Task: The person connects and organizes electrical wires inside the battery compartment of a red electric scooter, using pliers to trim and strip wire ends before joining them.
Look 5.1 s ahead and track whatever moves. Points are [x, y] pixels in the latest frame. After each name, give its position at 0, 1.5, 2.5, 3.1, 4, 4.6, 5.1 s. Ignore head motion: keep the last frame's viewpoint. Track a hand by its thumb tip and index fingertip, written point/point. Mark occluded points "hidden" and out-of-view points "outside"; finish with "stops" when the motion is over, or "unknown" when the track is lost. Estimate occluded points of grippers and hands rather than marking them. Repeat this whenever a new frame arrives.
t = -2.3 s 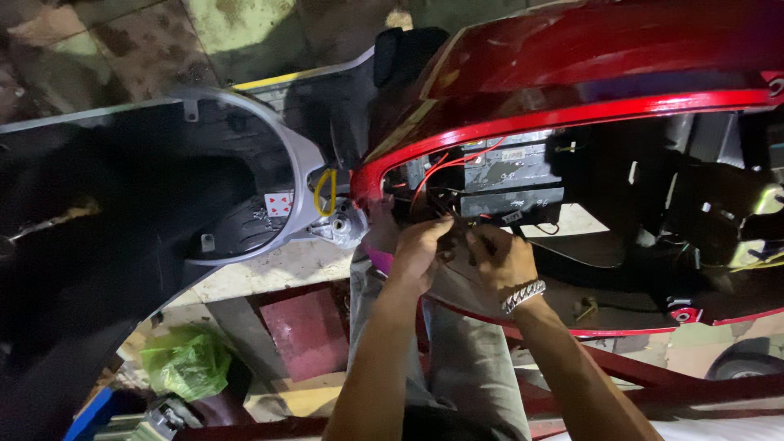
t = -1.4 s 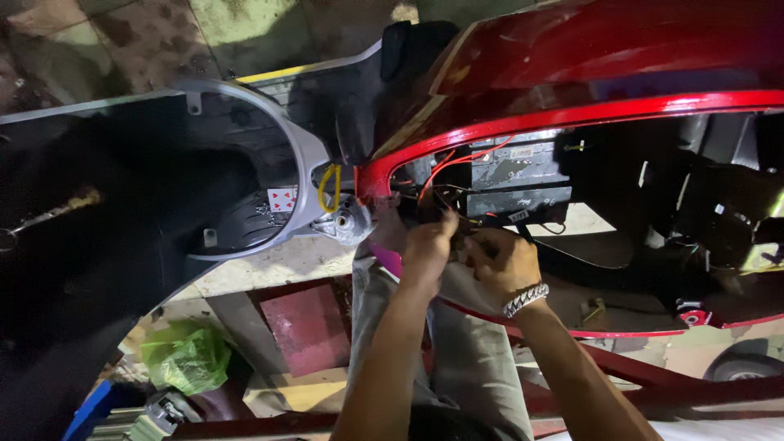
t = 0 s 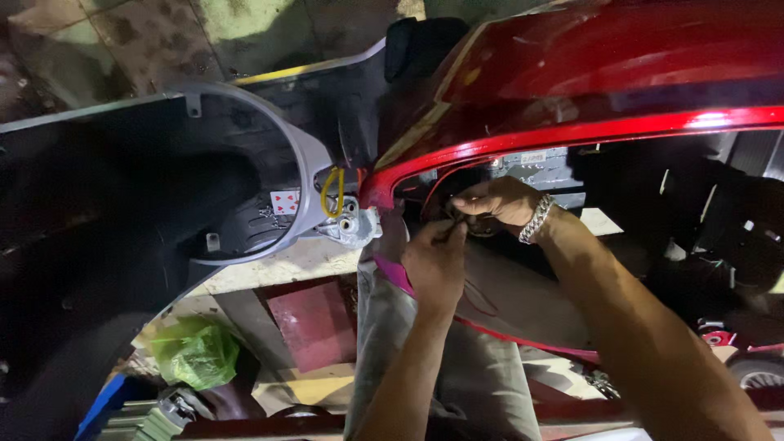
red and black wires with connector: [463, 220] [459, 242] [467, 214] [461, 213] [480, 228] [470, 230] [450, 244]
left hand: [461, 225]/[455, 224] [464, 232]/[457, 235] [459, 212]/[462, 203] [457, 212]/[456, 204] [475, 231]/[469, 223] [436, 219]/[436, 193] [444, 243]/[447, 257]
right hand: [456, 206]/[459, 208] [459, 282]/[463, 278] [476, 221]/[480, 210] [472, 221]/[468, 210] [490, 236]/[490, 236] [485, 246]/[487, 242] [455, 271]/[454, 266]

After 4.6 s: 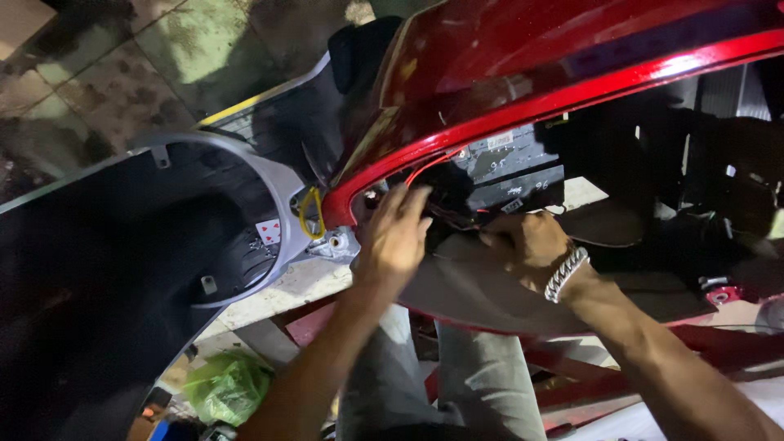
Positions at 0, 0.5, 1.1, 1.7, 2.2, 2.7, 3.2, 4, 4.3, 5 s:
red and black wires with connector: [466, 225] [450, 242] [448, 243] [455, 245] [443, 239] [454, 244] [450, 237] [449, 239] [449, 237] [460, 239]
left hand: [425, 223]/[419, 197] [445, 243]/[452, 256] [431, 231]/[444, 229] [441, 240]/[457, 238] [419, 229]/[428, 224] [445, 235]/[446, 246] [437, 221]/[442, 247] [438, 232]/[440, 240] [435, 227]/[438, 246] [451, 236]/[461, 240]
right hand: [483, 238]/[485, 233] [458, 269]/[457, 265] [457, 278]/[463, 263] [459, 276]/[460, 267] [457, 274]/[471, 262] [462, 278]/[467, 261] [455, 276]/[467, 271] [458, 279]/[465, 254] [461, 283]/[466, 256] [462, 272]/[465, 264]

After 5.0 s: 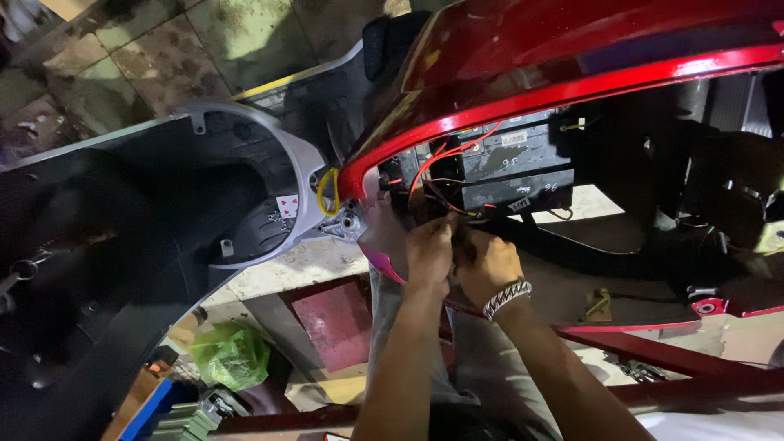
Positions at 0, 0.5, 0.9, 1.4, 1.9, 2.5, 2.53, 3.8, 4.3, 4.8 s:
red and black wires with connector: [458, 222] [454, 216] [453, 226] [452, 224] [447, 220] [446, 219] [448, 220] [448, 210] [450, 217] [449, 206]
left hand: [451, 220]/[459, 225] [443, 203]/[457, 203] [448, 220]/[447, 225] [445, 225]/[452, 222] [437, 214]/[444, 226] [432, 212]/[444, 229] [436, 213]/[445, 227] [430, 198]/[444, 202] [439, 214]/[443, 221] [437, 193]/[447, 193]

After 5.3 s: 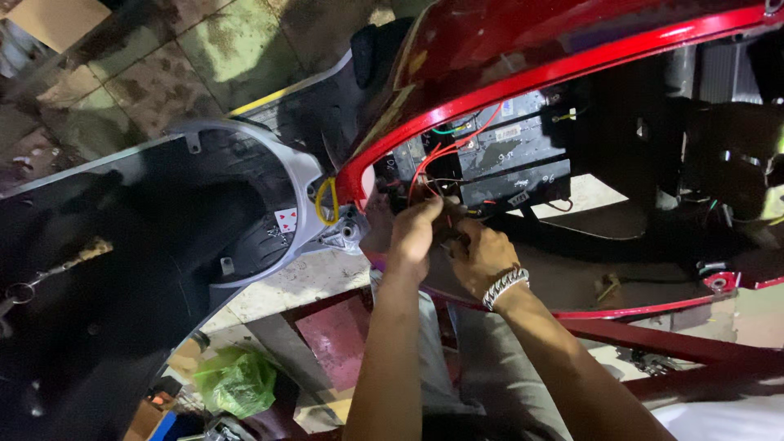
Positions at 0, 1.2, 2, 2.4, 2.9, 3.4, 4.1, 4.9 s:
red and black wires with connector: [448, 208] [456, 217] [452, 223] [454, 230] [447, 216] [452, 210] [451, 212] [452, 218]
left hand: [437, 199]/[453, 201] [450, 217]/[457, 212] [446, 206]/[445, 216] [445, 214]/[452, 221] [445, 244]/[447, 241] [433, 225]/[438, 200] [439, 203]/[438, 205] [443, 216]/[443, 224]
right hand: [454, 243]/[457, 232] [462, 230]/[462, 230] [457, 235]/[456, 235] [466, 206]/[464, 207] [450, 211]/[457, 216] [467, 230]/[470, 231] [460, 238]/[466, 231] [459, 255]/[464, 235]

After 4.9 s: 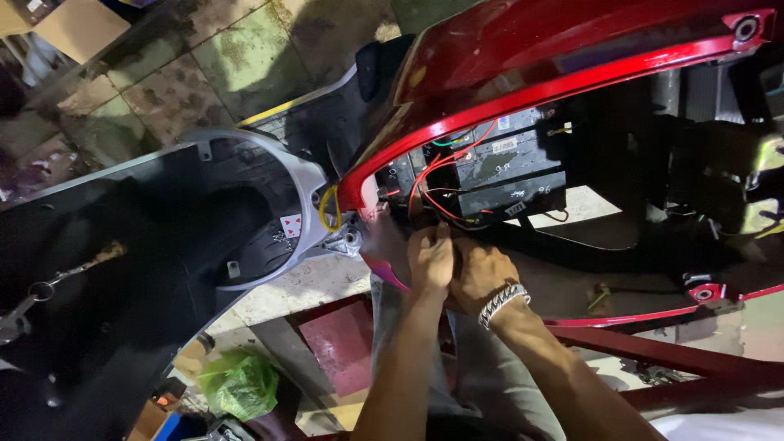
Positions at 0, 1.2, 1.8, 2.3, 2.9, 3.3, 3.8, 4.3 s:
red and black wires with connector: [451, 229] [441, 228] [443, 219] [441, 218] [443, 219] [441, 216] [451, 221] [449, 218]
left hand: [442, 226]/[442, 234] [436, 231]/[445, 231] [433, 213]/[435, 220] [424, 200]/[446, 209] [435, 227]/[441, 225] [440, 211]/[445, 215] [444, 224]/[449, 228] [447, 219]/[452, 225]
right hand: [456, 265]/[461, 245] [444, 245]/[445, 243] [442, 268]/[455, 250] [449, 246]/[456, 252] [446, 249]/[453, 250] [445, 243]/[450, 243] [452, 244]/[458, 240] [448, 254]/[458, 248]

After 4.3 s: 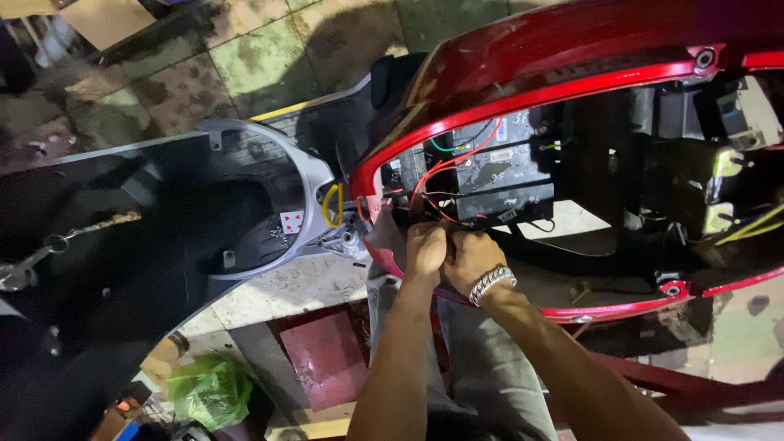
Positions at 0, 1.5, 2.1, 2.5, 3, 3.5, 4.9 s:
red and black wires with connector: [446, 224] [458, 216] [453, 211] [448, 219] [440, 219] [440, 213] [434, 201]
left hand: [442, 227]/[447, 233] [443, 214]/[446, 206] [446, 206]/[445, 199] [446, 214]/[453, 223] [425, 206]/[434, 206] [441, 211]/[449, 209] [426, 199]/[430, 205]
right hand: [445, 257]/[454, 251] [474, 212]/[475, 216] [463, 209]/[465, 224] [456, 222]/[462, 228] [449, 229]/[452, 234] [445, 227]/[445, 231] [449, 234]/[460, 209]

